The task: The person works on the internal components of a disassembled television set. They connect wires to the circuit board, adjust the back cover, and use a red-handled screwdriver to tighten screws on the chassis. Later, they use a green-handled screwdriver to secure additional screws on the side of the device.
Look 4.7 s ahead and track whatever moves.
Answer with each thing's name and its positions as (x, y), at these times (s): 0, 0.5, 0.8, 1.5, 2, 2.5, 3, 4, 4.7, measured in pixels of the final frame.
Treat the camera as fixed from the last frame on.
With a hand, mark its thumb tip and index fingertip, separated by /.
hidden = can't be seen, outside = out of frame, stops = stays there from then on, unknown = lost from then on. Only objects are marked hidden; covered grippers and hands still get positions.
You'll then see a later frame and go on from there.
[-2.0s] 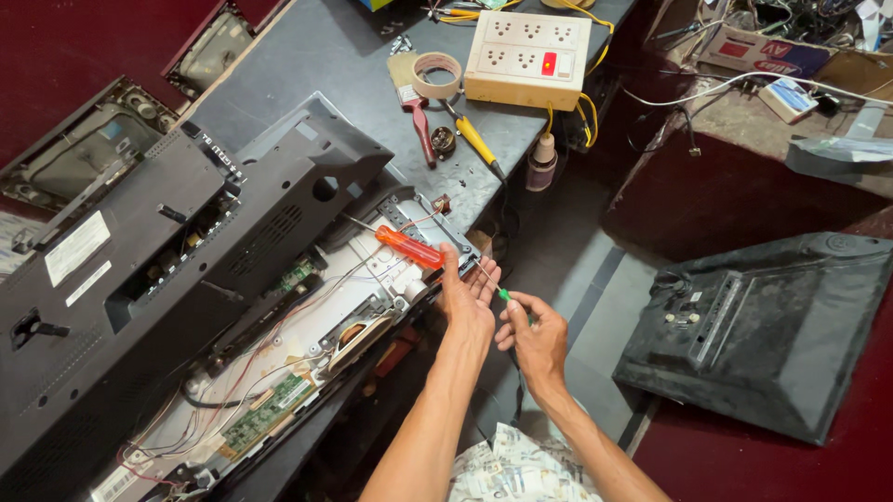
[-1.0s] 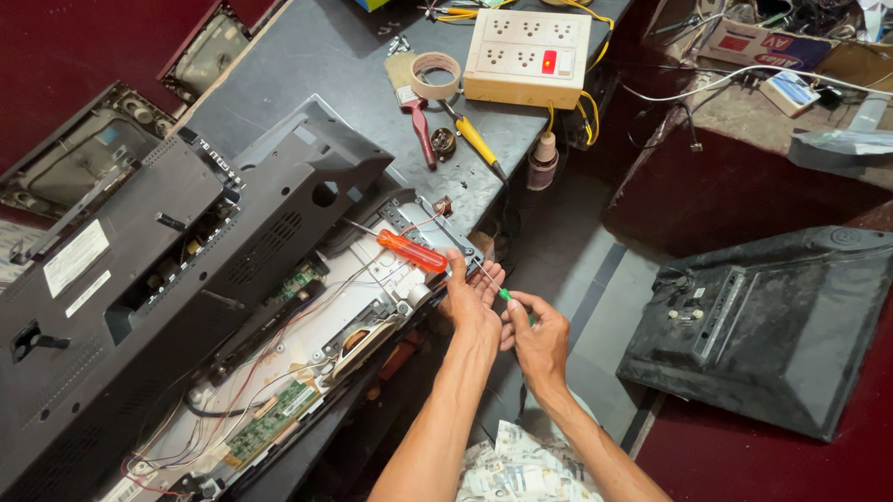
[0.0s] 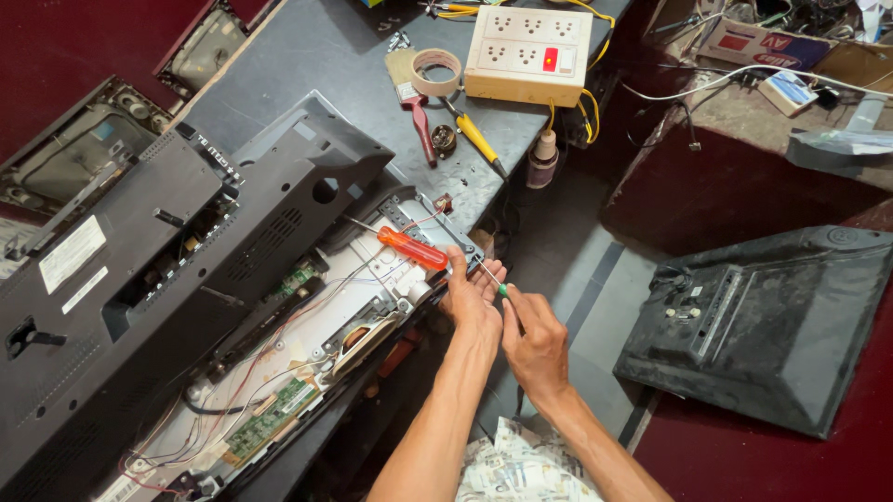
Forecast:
right hand: (507, 303)/(508, 286) (508, 303)/(509, 285) (508, 301)/(509, 283) (506, 300)/(507, 282) (509, 297)/(507, 281) (498, 290)/(498, 277) (495, 281)/(496, 277) (491, 279)/(489, 279) (490, 286)/(489, 278)

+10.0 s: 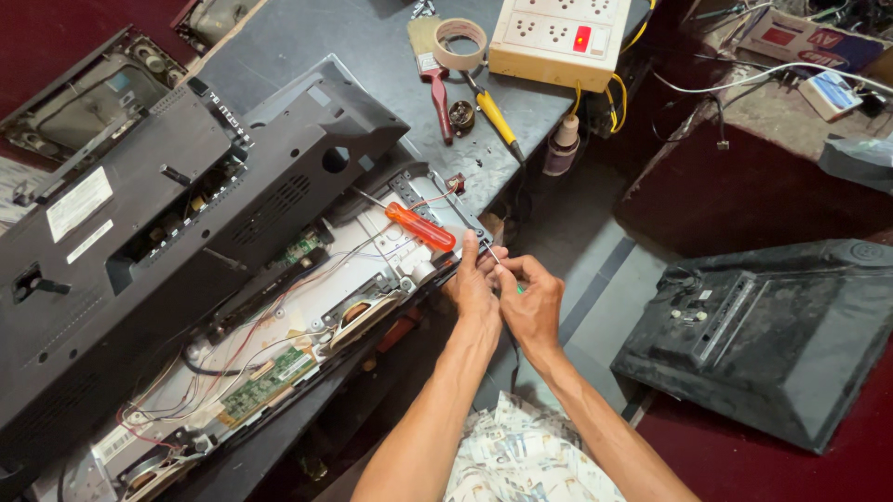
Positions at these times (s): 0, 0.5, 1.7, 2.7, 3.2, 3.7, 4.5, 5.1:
left hand: (469, 235)/(481, 246) (470, 236)/(480, 247) (470, 237)/(479, 246) (471, 238)/(481, 247) (471, 238)/(481, 248) (472, 239)/(480, 248) (489, 259)/(498, 260) (487, 257)/(494, 256)
right hand: (502, 266)/(501, 265) (503, 265)/(500, 266) (500, 268)/(501, 266) (500, 269)/(501, 262) (499, 269)/(498, 265) (506, 268)/(500, 267) (502, 276)/(506, 273) (507, 285)/(507, 271)

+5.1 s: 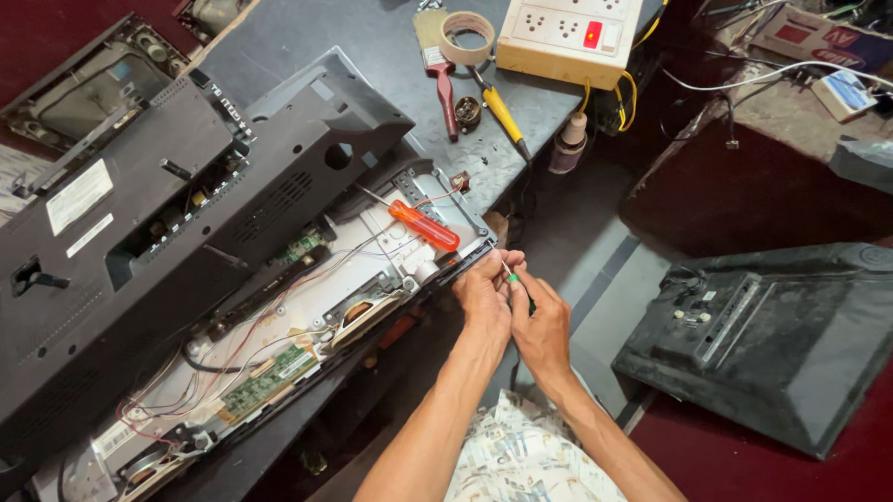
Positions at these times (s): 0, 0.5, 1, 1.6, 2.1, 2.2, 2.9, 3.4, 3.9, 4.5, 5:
left hand: (495, 255)/(502, 254) (496, 253)/(502, 254) (493, 249)/(498, 251) (476, 241)/(494, 248) (476, 240)/(496, 248) (477, 241)/(494, 248) (479, 245)/(493, 251) (479, 245)/(495, 252) (479, 243)/(499, 253) (478, 246)/(501, 255) (477, 255)/(507, 258)
right hand: (517, 285)/(516, 271) (509, 282)/(508, 272) (517, 268)/(499, 282) (509, 270)/(509, 274) (516, 263)/(500, 277) (510, 268)/(506, 276) (498, 269)/(499, 272) (505, 270)/(504, 266) (503, 270)/(501, 266) (506, 275)/(504, 270) (511, 280)/(511, 273)

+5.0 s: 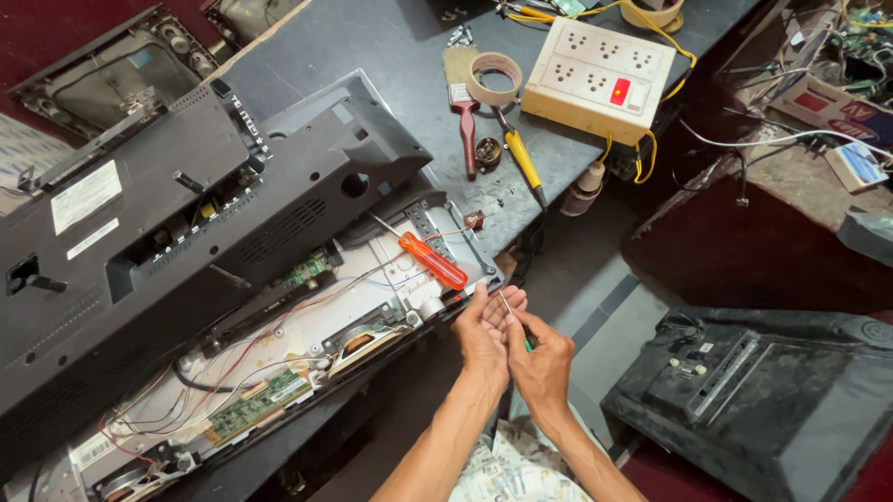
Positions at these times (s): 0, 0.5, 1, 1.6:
green-handled screwdriver: (518, 323) (539, 337) (586, 331) (601, 319)
left hand: (478, 286)/(507, 292) (499, 310)/(502, 298) (534, 238)/(536, 234) (524, 215)/(526, 204)
right hand: (512, 319)/(512, 310) (530, 327)/(531, 316) (578, 322)/(576, 312) (589, 312)/(588, 304)

